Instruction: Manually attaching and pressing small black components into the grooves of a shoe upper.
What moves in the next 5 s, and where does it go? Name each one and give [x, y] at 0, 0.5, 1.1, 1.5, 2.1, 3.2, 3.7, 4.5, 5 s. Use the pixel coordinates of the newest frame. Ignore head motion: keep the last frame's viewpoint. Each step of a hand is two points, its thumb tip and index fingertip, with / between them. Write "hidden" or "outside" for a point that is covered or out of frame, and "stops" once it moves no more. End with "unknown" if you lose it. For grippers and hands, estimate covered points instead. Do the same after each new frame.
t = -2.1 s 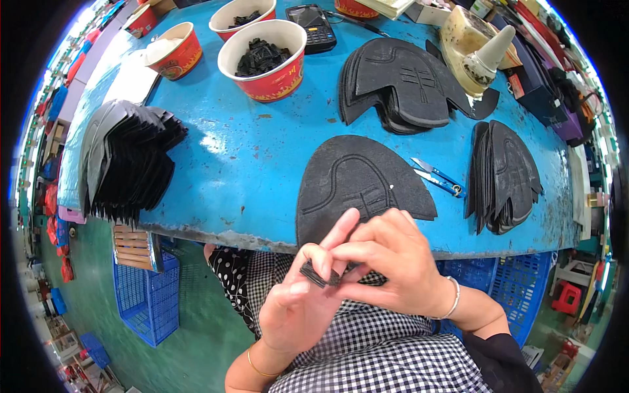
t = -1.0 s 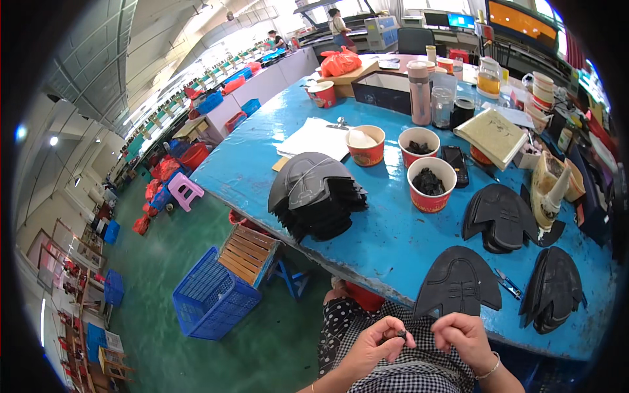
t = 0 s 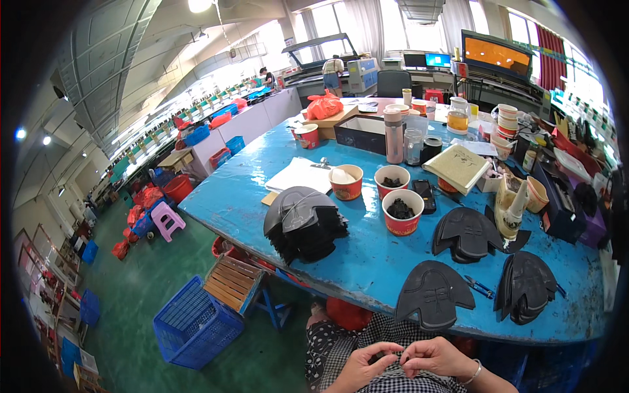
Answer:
bundle of small black strips: hidden hidden [374, 351] [380, 358] [388, 355] hidden hidden hidden hidden
left hand: [388, 355]/[393, 347] [402, 358]/[407, 352] [382, 346]/[388, 334] [392, 358]/[393, 353] [407, 358]/[406, 353] [410, 319]/[411, 312] [417, 322]/[418, 315] [414, 322]/[415, 315] [426, 330]/[423, 324]
right hand: [404, 361]/[399, 363] [402, 360]/[401, 368] [404, 356]/[405, 360] [404, 352]/[403, 345] [411, 354]/[407, 348] [442, 299]/[443, 293] [435, 304]/[439, 300] [445, 299]/[447, 295] [433, 323]/[431, 314]

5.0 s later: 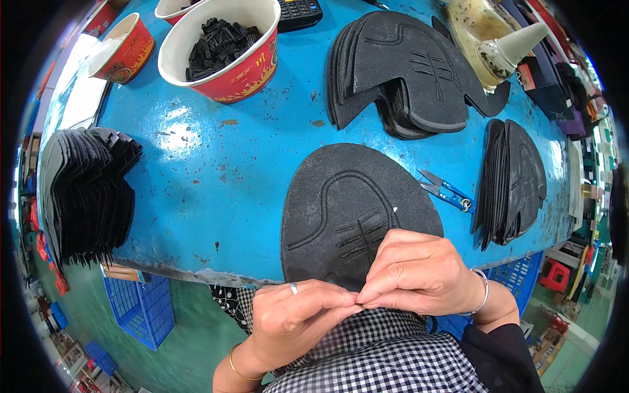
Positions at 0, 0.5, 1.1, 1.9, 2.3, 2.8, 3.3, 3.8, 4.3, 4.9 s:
left hand: [357, 306]/[349, 298] [361, 302]/[358, 295] [350, 275]/[348, 271] [340, 253]/[340, 252] [322, 259]/[323, 257] [320, 257]/[325, 253] [318, 245]/[317, 246] stops
right hand: [368, 308]/[361, 295] [371, 300]/[367, 290] [388, 221]/[392, 212] [392, 203]/[399, 199] [411, 220]/[410, 211] [381, 226]/[380, 217] [384, 208]/[385, 202] [369, 217]/[375, 211] [425, 269]/[439, 261] [416, 343]/[395, 322]

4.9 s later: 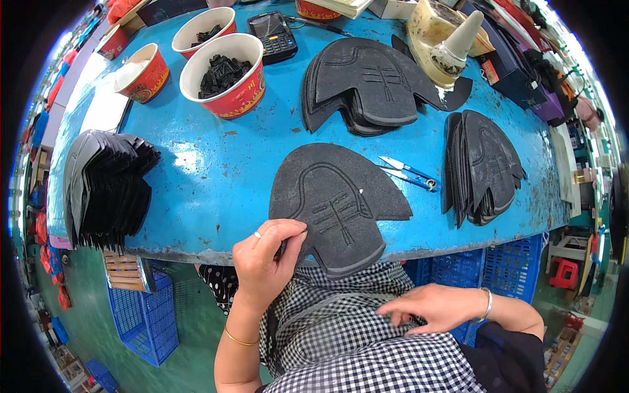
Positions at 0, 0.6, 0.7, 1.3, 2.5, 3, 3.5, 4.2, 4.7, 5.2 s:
bundle of small black strips: [280, 253] [260, 261] [259, 262] [240, 270] hidden hidden hidden hidden [280, 271] [287, 266]
black grooved shoe upper: [490, 162] [484, 161] [487, 160] [336, 210] [328, 208] stops
left hand: [300, 230]/[298, 231] [295, 233]/[293, 233] [294, 233]/[292, 233] [256, 251]/[257, 251] [336, 282]/[319, 277] [312, 256]/[308, 250] [312, 256]/[310, 253] [310, 259]/[320, 249] [300, 266]/[307, 238] [306, 257]/[315, 239]
right hand: [410, 335]/[386, 313] [498, 161]/[505, 145] [498, 162]/[506, 147] [370, 188]/[363, 177] [342, 261]/[338, 249] [341, 224]/[342, 214] [328, 222]/[332, 210] [335, 219]/[339, 212] [342, 242]/[344, 234] [336, 220]/[340, 213]

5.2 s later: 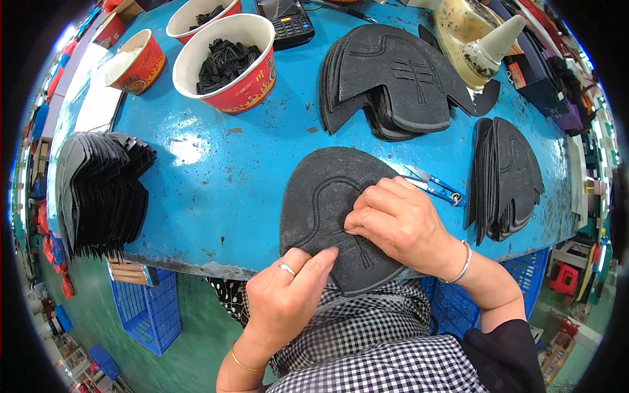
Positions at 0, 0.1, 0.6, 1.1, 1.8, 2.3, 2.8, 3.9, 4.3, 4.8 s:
bundle of small black strips: [301, 284] [302, 284] [309, 279] [330, 294] [338, 292] [336, 270] [341, 282] [323, 276] [316, 273] [320, 290]
left hand: [319, 266]/[330, 249] [317, 265]/[332, 244] [322, 287]/[318, 238] [336, 297]/[336, 255] [349, 294]/[344, 281] [337, 273]/[340, 257] [350, 287]/[349, 274] [338, 265]/[345, 257] [334, 278]/[327, 272] [305, 287]/[327, 230]
right hand: [354, 230]/[360, 224] [354, 231]/[360, 223] [360, 236]/[366, 229] [354, 296]/[342, 277] [361, 286]/[359, 279] [379, 250]/[384, 245] [369, 279]/[373, 271] [379, 219]/[386, 215] [391, 220]/[399, 213] [344, 295]/[339, 273]

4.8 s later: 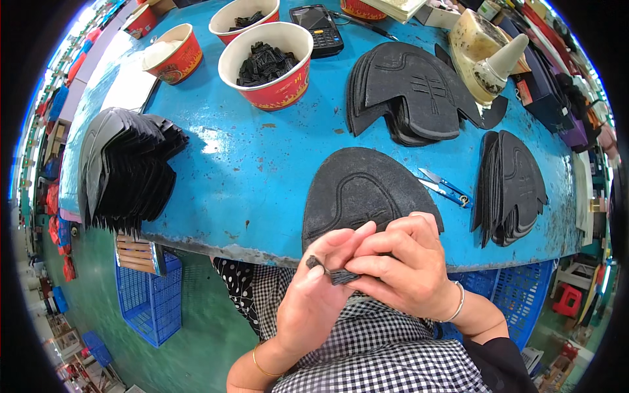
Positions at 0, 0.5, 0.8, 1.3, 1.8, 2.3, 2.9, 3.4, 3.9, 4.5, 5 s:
bundle of small black strips: [336, 275] [361, 299] [346, 311] [350, 303] [329, 292] [346, 278] [341, 278] [350, 288] [365, 277] [374, 268] [357, 280]
left hand: [324, 268]/[346, 221] [318, 293]/[341, 284] [363, 323]/[365, 293] [356, 299]/[357, 285] [347, 291]/[347, 281] [338, 275]/[346, 263] [347, 283]/[348, 268] [357, 289]/[358, 274] [351, 277]/[364, 265] [352, 270]/[365, 259] [366, 286]/[368, 269]
right hand: [357, 285]/[355, 259] [367, 307]/[352, 293] [358, 316]/[342, 299] [363, 305]/[364, 292] [385, 273]/[388, 266] [378, 238]/[378, 231] [375, 265]/[376, 252] [382, 280]/[384, 272] [396, 228]/[400, 221] [397, 224]/[404, 220] [381, 276]/[384, 264]

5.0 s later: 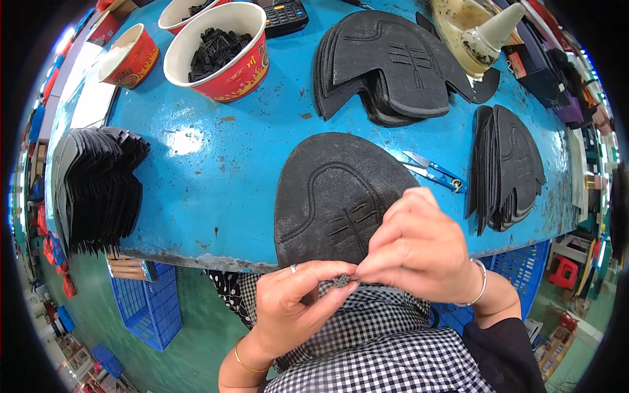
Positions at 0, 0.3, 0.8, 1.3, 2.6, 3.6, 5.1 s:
bundle of small black strips: [340, 281] [342, 286] [301, 286] [334, 282] [330, 287] hidden hidden
blue thread snips: [433, 172] [433, 172] [433, 172] [433, 172] [433, 172] [433, 172] [409, 216]
left hand: [350, 286]/[351, 270] [347, 285]/[346, 271] [313, 277]/[314, 271] [319, 279]/[330, 270] [340, 282]/[342, 272] [343, 266]/[354, 256] [359, 271]/[362, 264]
right hand: [365, 278]/[367, 267] [356, 284]/[357, 274] [365, 237]/[368, 231] [362, 236]/[369, 236] [391, 238]/[393, 234] [385, 225]/[392, 219] [413, 227]/[409, 204]

